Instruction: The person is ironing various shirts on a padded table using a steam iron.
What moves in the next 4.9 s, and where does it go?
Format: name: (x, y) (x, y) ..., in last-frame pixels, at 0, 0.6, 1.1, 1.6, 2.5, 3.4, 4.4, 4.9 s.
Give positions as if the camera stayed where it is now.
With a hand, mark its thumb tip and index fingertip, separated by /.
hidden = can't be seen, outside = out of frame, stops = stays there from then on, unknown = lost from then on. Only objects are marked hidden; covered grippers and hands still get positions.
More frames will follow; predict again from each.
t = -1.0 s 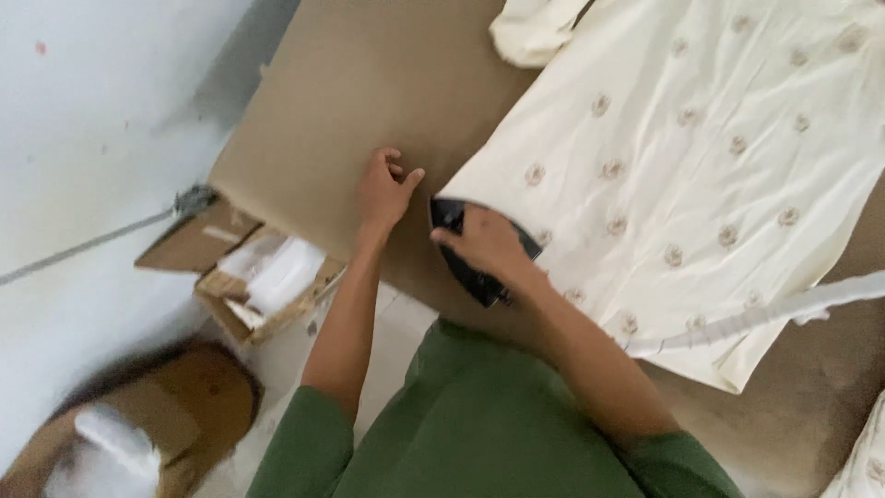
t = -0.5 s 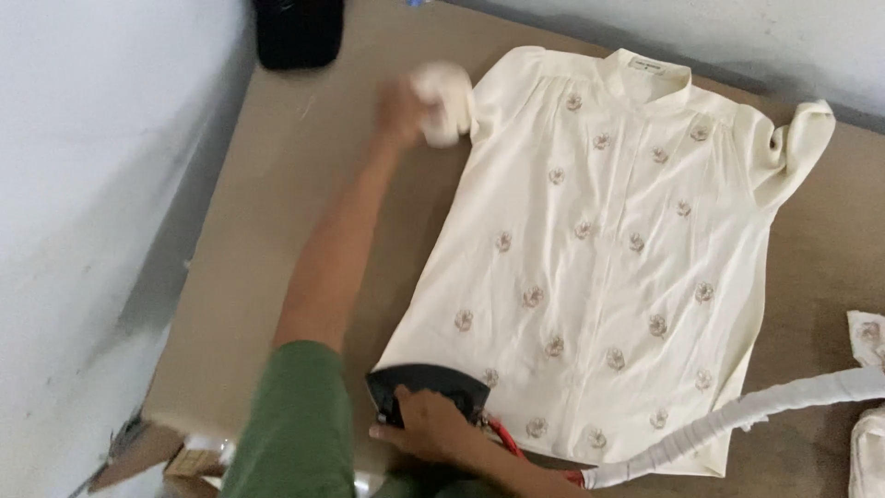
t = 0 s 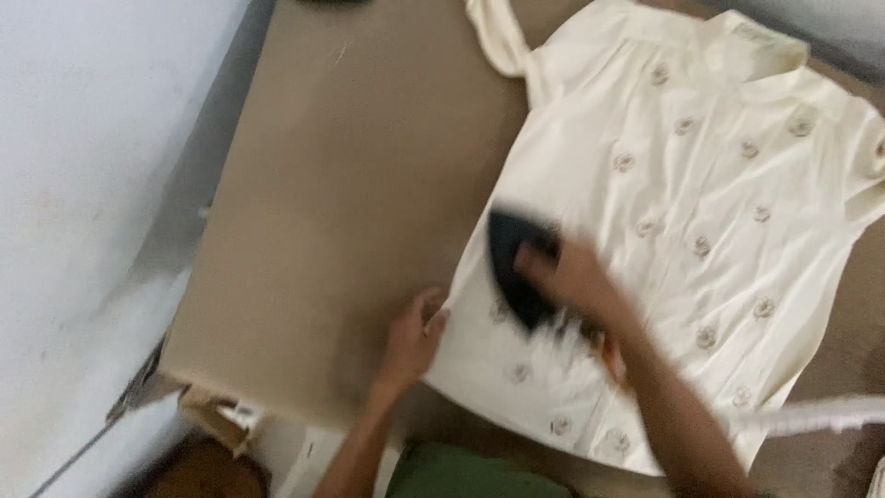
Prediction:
black steam iron: (528, 270) (437, 364) (574, 408) (605, 236) (501, 392) (681, 345) (715, 351) (753, 493)
left hand: (443, 306)/(435, 292) (352, 348)/(356, 351) (490, 232)/(463, 213) (482, 226)/(467, 225) (371, 363)/(370, 351) (694, 476)/(701, 452) (705, 482)/(703, 450) (685, 491)/(686, 472)
right hand: (509, 253)/(529, 260) (393, 379)/(405, 361) (584, 384)/(583, 405) (630, 203)/(623, 218) (467, 425)/(490, 390) (680, 327)/(702, 306) (739, 319)/(738, 329) (775, 469)/(765, 482)

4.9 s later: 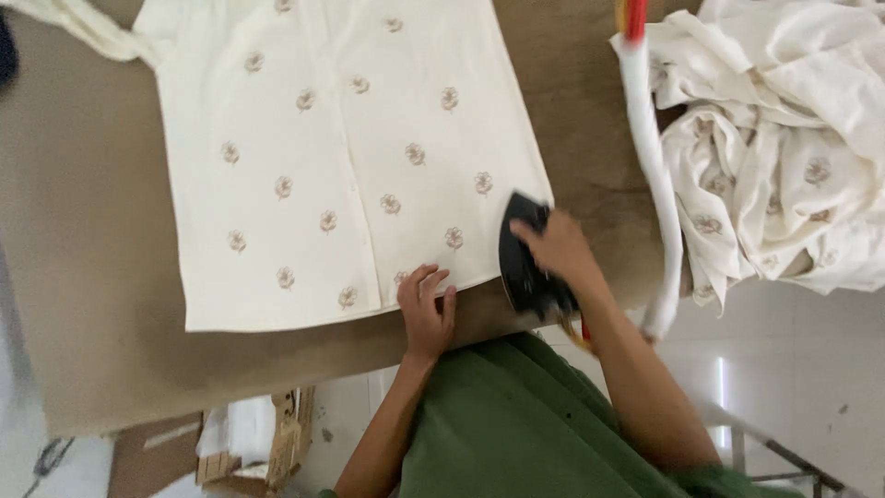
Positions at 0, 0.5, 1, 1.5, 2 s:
black steam iron: (534, 257) (573, 264) (581, 130) (593, 118) (593, 118)
cream embroidered button-up shirt: (336, 108) (336, 108) (336, 108) (342, 97) (399, 363)
left hand: (453, 288)/(446, 272) (337, 254)/(326, 246) (310, 250)/(299, 244) (203, 296)/(185, 301) (271, 480)/(248, 469)
right hand: (513, 223)/(534, 241) (553, 235)/(584, 249) (558, 104)/(596, 102) (544, 223)/(559, 223) (552, 438)/(568, 419)

